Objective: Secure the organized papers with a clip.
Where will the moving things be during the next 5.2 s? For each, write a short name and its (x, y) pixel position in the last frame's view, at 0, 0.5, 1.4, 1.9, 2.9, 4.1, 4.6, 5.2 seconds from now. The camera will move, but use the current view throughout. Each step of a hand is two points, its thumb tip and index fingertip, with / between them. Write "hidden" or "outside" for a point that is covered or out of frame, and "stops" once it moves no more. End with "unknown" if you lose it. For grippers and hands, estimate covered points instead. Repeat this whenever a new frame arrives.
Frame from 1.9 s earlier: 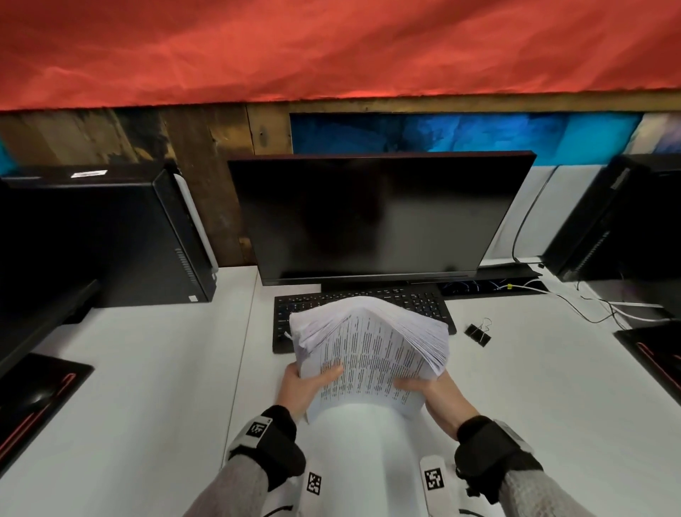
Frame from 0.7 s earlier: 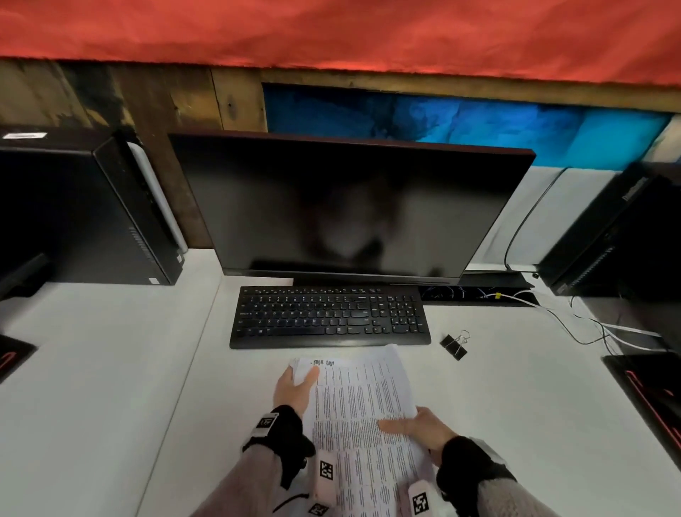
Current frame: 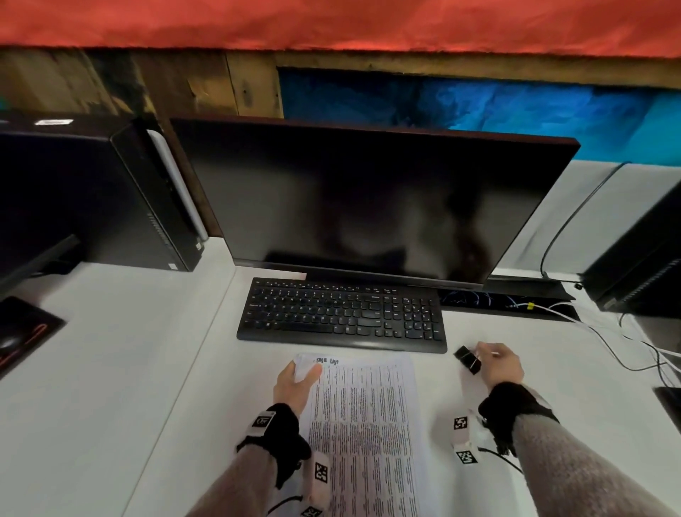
black binder clip: (468, 359) (422, 349) (393, 379) (395, 373) (374, 396) (379, 398) (374, 371) (363, 342)
left hand: (320, 361)/(295, 357) (327, 360)/(319, 358) (348, 347)/(350, 332) (352, 353)/(347, 356) (349, 354)/(344, 359) (350, 354)/(345, 355) (352, 352)/(350, 356) (354, 349)/(352, 351)
right hand: (482, 343)/(480, 350) (408, 315)/(411, 323) (360, 366)/(375, 361) (370, 342)/(367, 338) (352, 369)/(357, 354) (363, 393)/(371, 374) (369, 357)/(374, 352) (365, 323)/(367, 326)

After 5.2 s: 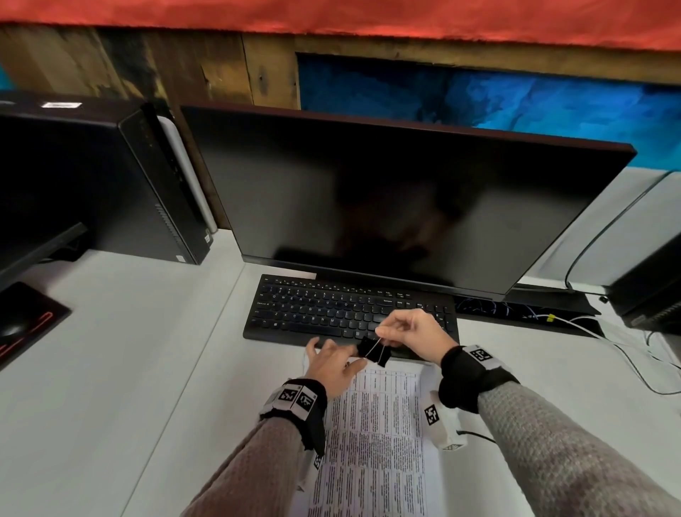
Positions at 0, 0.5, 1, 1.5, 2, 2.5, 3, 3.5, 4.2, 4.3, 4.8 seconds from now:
right hand: (377, 331)/(379, 333) (372, 329)/(378, 334) (379, 328)/(384, 335) (372, 335)/(381, 339) (360, 332)/(370, 335) (361, 326)/(368, 330) (348, 312)/(371, 335) (366, 316)/(381, 333) (370, 312)/(382, 328) (371, 314)/(383, 329) (367, 291)/(380, 324)

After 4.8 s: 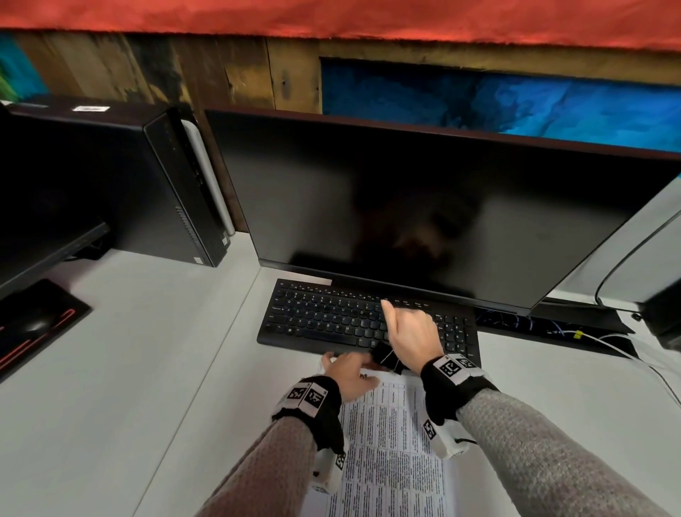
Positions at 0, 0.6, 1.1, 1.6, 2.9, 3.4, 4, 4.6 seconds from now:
stack of printed papers: (392, 455) (390, 455) (391, 455) (389, 455) (393, 470) (385, 473) (442, 492) (572, 463)
black binder clip: (388, 357) (391, 360) (399, 378) (394, 379) (402, 382) (393, 385) (457, 411) (568, 379)
left hand: (376, 375)/(381, 366) (378, 373)/(375, 364) (380, 371)/(381, 363) (374, 371)/(376, 357) (379, 377)/(393, 355) (372, 386)/(375, 355) (398, 451)/(375, 419) (525, 440)/(511, 420)
right hand: (385, 301)/(398, 335) (381, 307)/(398, 339) (374, 323)/(393, 350) (372, 327)/(383, 349) (385, 368)/(400, 380) (382, 389)/(390, 375) (497, 494)/(538, 481) (633, 479)/(646, 482)

